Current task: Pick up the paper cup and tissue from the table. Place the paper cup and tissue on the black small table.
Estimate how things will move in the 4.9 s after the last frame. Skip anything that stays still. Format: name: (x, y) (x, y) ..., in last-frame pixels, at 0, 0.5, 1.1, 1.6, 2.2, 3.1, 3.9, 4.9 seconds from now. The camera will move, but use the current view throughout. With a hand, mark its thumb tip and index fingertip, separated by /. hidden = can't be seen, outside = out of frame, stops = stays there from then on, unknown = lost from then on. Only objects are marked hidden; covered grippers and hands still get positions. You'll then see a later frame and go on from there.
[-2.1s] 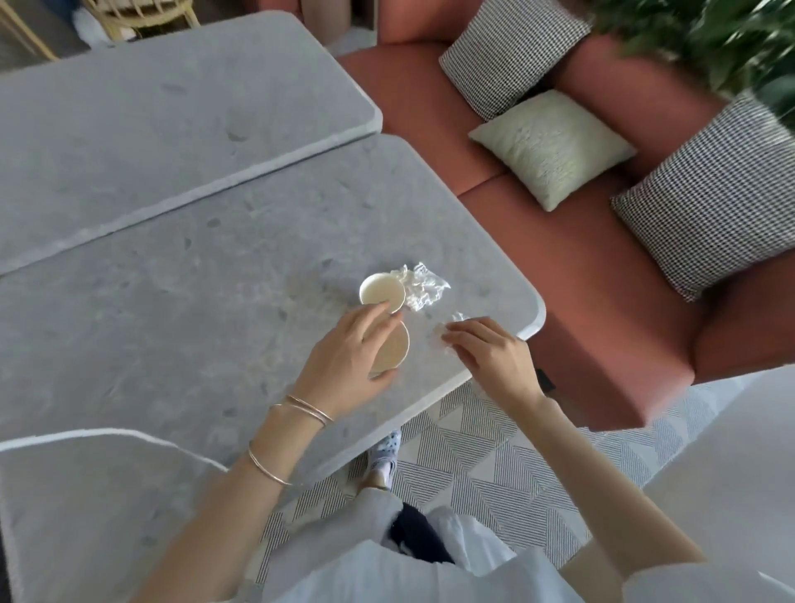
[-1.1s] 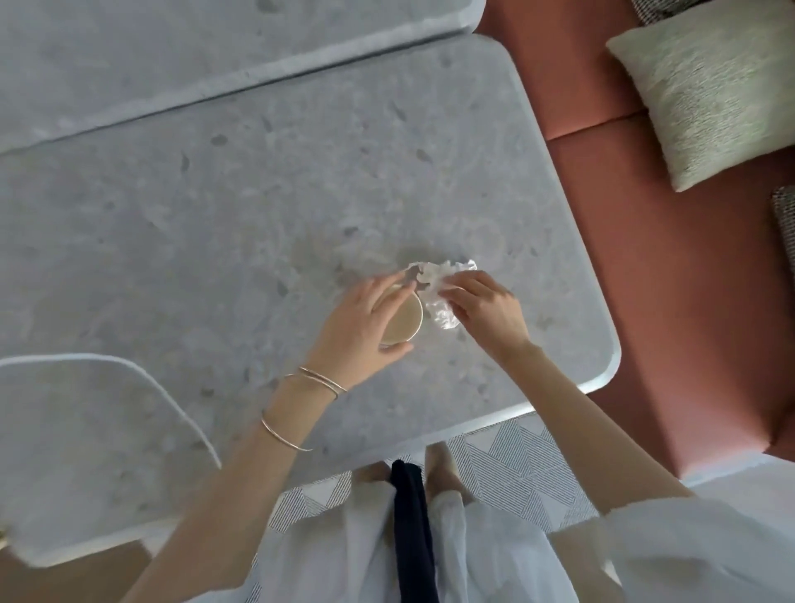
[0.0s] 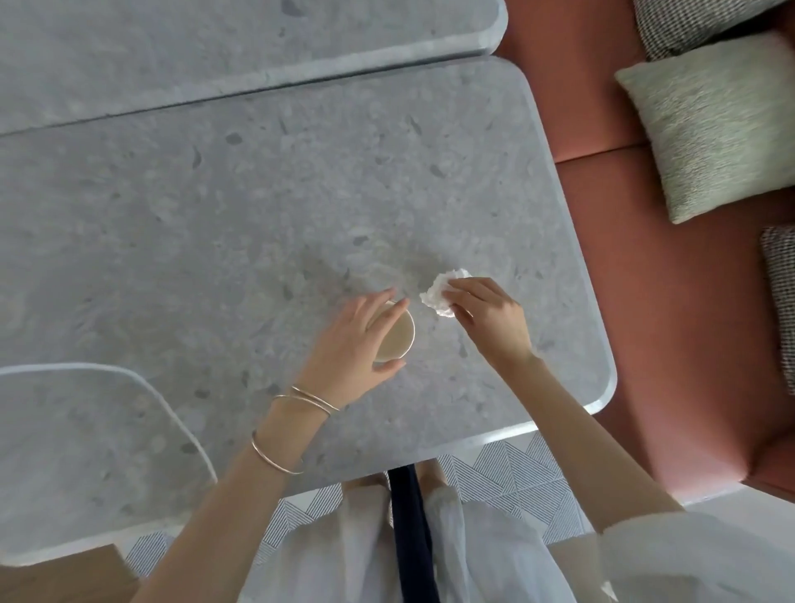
paper cup: (390, 333) (398, 339) (556, 447) outside outside outside hidden hidden
crumpled white tissue: (443, 293) (450, 320) (632, 497) outside outside outside hidden hidden
left hand: (400, 361)/(402, 303) (395, 369)/(413, 309) (524, 477)/(592, 428) outside outside unknown
right hand: (459, 303)/(452, 298) (457, 339)/(446, 332) (622, 523)/(630, 509) outside outside outside unknown

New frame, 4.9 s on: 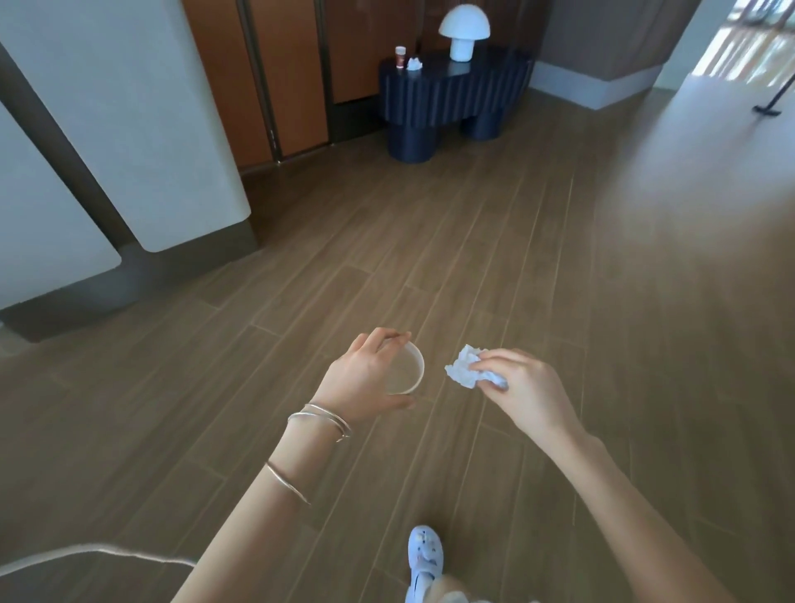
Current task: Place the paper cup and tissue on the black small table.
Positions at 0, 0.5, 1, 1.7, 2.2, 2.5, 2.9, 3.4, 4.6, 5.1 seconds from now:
paper cup: (402, 367) (436, 249) (432, 153) (455, 103) (443, 87) (429, 63) (414, 59) (403, 35) (390, 25) (396, 20)
crumpled white tissue: (471, 368) (481, 246) (469, 153) (484, 106) (467, 88) (449, 61) (433, 57) (419, 35) (403, 23) (407, 16)
left hand: (418, 398)/(410, 328) (447, 266)/(441, 224) (438, 165)/(436, 134) (460, 112)/(457, 90) (449, 94)/(445, 76) (434, 70)/(431, 52) (418, 65)/(415, 50) (407, 41)/(403, 26) (394, 30)/(392, 20) (398, 24)/(397, 15)
right hand: (486, 384)/(472, 372) (494, 256)/(484, 247) (478, 163)/(470, 153) (491, 113)/(485, 106) (471, 93)/(468, 88) (454, 67)/(450, 62) (438, 62)/(434, 57) (424, 39)/(420, 35) (405, 26)/(403, 23) (410, 18)/(408, 16)

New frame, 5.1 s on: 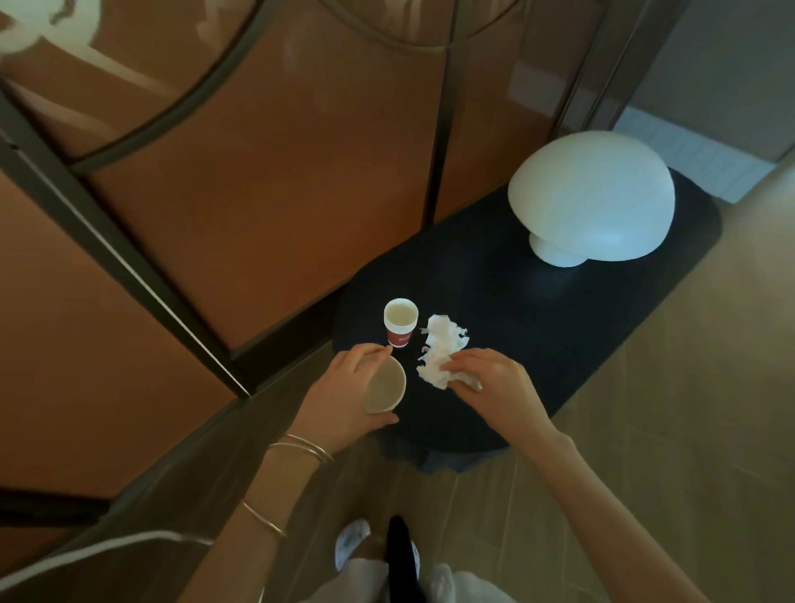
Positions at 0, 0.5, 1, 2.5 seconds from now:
paper cup: (383, 383) (386, 287) (404, 292) (407, 324)
crumpled white tissue: (440, 369) (433, 311) (435, 317) (436, 345)
left hand: (397, 418)/(389, 345) (394, 312)/(395, 254) (408, 312)/(413, 268) (412, 343)/(415, 304)
right hand: (455, 385)/(446, 370) (450, 313)/(445, 304) (452, 313)/(445, 309) (442, 349)/(443, 333)

